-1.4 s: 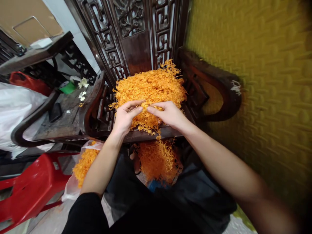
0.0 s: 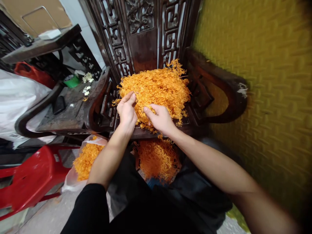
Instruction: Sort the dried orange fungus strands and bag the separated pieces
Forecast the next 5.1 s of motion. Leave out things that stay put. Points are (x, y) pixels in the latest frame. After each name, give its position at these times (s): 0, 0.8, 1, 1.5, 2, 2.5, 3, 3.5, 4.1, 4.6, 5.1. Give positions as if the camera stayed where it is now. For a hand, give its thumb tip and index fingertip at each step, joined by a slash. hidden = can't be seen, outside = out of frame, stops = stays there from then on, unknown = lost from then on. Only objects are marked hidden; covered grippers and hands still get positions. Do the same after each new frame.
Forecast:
small orange fungus sprig: (135, 99) (145, 97) (146, 98) (140, 97) (143, 99) (147, 104) (138, 110) hidden hidden hidden hidden
handful of orange fungus pieces: hidden (161, 115) (163, 114) (157, 107) (167, 100) (178, 93) (189, 86) (184, 97) (181, 103) (177, 101) hidden
left hand: (136, 94)/(133, 92) (147, 93)/(144, 89) (148, 96)/(145, 91) (139, 92)/(140, 90) (142, 98)/(140, 95) (149, 105)/(146, 103) (142, 111)/(134, 108) (147, 179)/(154, 177) (150, 126)/(147, 124) (156, 140)/(154, 135) (162, 117)/(158, 106)
right hand: (143, 108)/(148, 116) (154, 108)/(149, 104) (158, 108)/(153, 104) (153, 89)/(154, 100) (144, 102)/(139, 99) (148, 102)/(150, 106) (180, 81)/(179, 87) (183, 81)/(180, 92) (176, 85)/(174, 97) (173, 90)/(173, 96) (150, 100)/(142, 105)

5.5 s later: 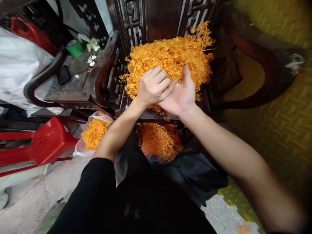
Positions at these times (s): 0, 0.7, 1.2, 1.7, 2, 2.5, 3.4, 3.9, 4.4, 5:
large heap of orange fungus strands: (168, 64) (168, 64) (168, 64) (168, 64) (160, 69) (154, 72) (154, 68) (157, 57) (159, 54) (164, 76)
left hand: (181, 84)/(168, 87) (94, 129)/(94, 129) (93, 130)/(91, 122) (162, 108)/(170, 98) (162, 94)/(168, 80) (159, 76)/(162, 69) (120, 53)/(128, 55) (103, 56)/(113, 61) (98, 57)/(109, 59) (150, 114)/(159, 91)
right hand: (188, 57)/(157, 74) (172, 81)/(154, 88) (168, 92)/(168, 92) unknown

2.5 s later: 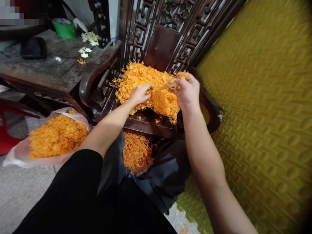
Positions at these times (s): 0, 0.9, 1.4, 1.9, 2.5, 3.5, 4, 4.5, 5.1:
large heap of orange fungus strands: (148, 90) (147, 86) (151, 78) (153, 76) (152, 95) (154, 90) stops
long branched orange fungus strand: hidden hidden hidden hidden hidden hidden outside (150, 102) (162, 117)
left hand: (150, 94)/(153, 89) (126, 61)/(130, 66) (108, 55)/(115, 64) (104, 54)/(113, 61) (138, 125)/(147, 106) (134, 105)/(129, 82) (139, 103)/(134, 83) (162, 90)/(158, 92) (172, 117)/(164, 127)
right hand: (178, 74)/(176, 73) (162, 97)/(164, 85) (183, 81)/(184, 75) (189, 70)/(188, 69) (174, 98)/(174, 88) unknown

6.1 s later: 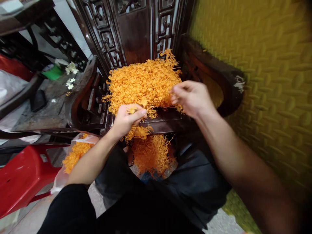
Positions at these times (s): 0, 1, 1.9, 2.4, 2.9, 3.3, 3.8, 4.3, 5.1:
long branched orange fungus strand: (139, 125) (136, 133) (134, 131) (135, 122) (144, 115) (144, 118) (139, 121) (136, 115) (129, 114)
handful of orange fungus pieces: hidden hidden hidden hidden hidden hidden (187, 82) (162, 101) (170, 89)
left hand: (147, 109)/(145, 116) (154, 126)/(151, 129) (150, 123)/(146, 130) (141, 101)/(142, 108) (140, 101)/(143, 100) (150, 110)/(144, 109) (140, 106)/(136, 108) (137, 101)/(136, 101) (126, 101)/(122, 102)
right hand: (171, 84)/(174, 85) (141, 114)/(140, 108) (144, 101)/(148, 107) (151, 77)/(147, 78) (149, 99)/(148, 101) (150, 100)/(149, 97) (185, 69)/(189, 73) (160, 96)/(152, 95) (178, 67)/(180, 82)

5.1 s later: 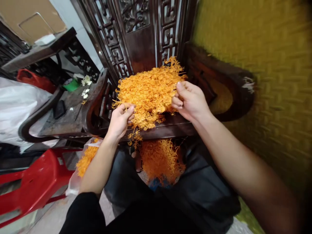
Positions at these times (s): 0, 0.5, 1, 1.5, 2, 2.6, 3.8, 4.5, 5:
long branched orange fungus strand: (139, 118) (138, 121) (132, 113) (146, 118) (139, 113) (143, 114) (138, 118) (141, 116) (138, 118)
handful of orange fungus pieces: (177, 95) hidden hidden hidden hidden hidden (209, 80) (179, 113) (175, 105)
left hand: (136, 107)/(133, 108) (136, 103)/(133, 106) (130, 93)/(126, 98) (146, 96)/(143, 97) (145, 111)/(139, 111) (148, 109)/(144, 106) (152, 116)/(139, 113) (151, 109)/(144, 108) (148, 109)/(143, 111)
right hand: (184, 75)/(186, 88) (159, 98)/(157, 99) (153, 113)/(159, 124) (148, 113)/(148, 114) unknown

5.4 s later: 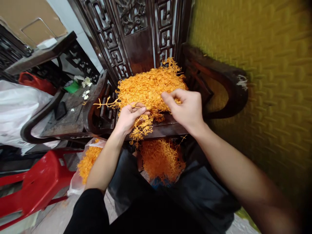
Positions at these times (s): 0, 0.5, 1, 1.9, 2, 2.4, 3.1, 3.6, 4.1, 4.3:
long branched orange fungus strand: (137, 117) (137, 120) (125, 117) (141, 114) (141, 120) (133, 111) (135, 109) (134, 108) (142, 118) (143, 114)
handful of orange fungus pieces: (177, 101) hidden hidden hidden hidden hidden (157, 111) (157, 113) (178, 92) (162, 106)
left hand: (149, 109)/(144, 108) (145, 111)/(140, 111) (129, 107)/(125, 107) (152, 117)/(147, 107) (151, 119)/(146, 109) (141, 109)/(137, 101) (150, 119)/(143, 102) (152, 122)/(143, 100) (146, 115)/(143, 102) (146, 113)/(140, 104)
right hand: (158, 97)/(159, 103) (157, 100)/(157, 105) (174, 90)/(172, 92) (154, 105)/(156, 110) (164, 97)/(165, 101) (155, 113)/(154, 116) (145, 116)/(144, 110) (147, 116)/(150, 118) (168, 86)/(169, 89) (150, 108)/(150, 108)

